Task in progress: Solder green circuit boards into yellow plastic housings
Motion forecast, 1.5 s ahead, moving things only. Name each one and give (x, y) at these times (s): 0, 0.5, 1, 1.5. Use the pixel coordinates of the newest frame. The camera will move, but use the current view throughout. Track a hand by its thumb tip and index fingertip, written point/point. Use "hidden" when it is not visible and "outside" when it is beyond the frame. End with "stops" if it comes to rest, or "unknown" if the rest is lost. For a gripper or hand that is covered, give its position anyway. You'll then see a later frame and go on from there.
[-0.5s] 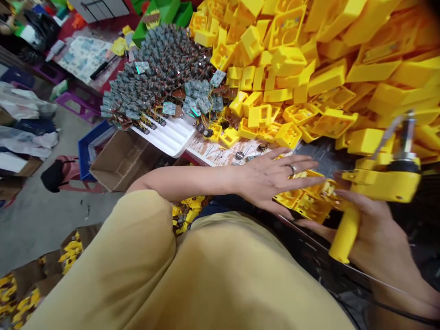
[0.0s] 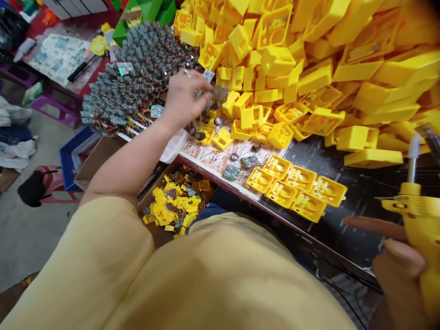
yellow soldering gun: (389, 187) (423, 191) outside (431, 177)
small green circuit board with wires: (199, 93) (308, 183) (331, 192) (325, 183)
left hand: (218, 92)/(213, 96) (300, 181)/(296, 180) (306, 193)/(315, 171) (323, 171)/(321, 167)

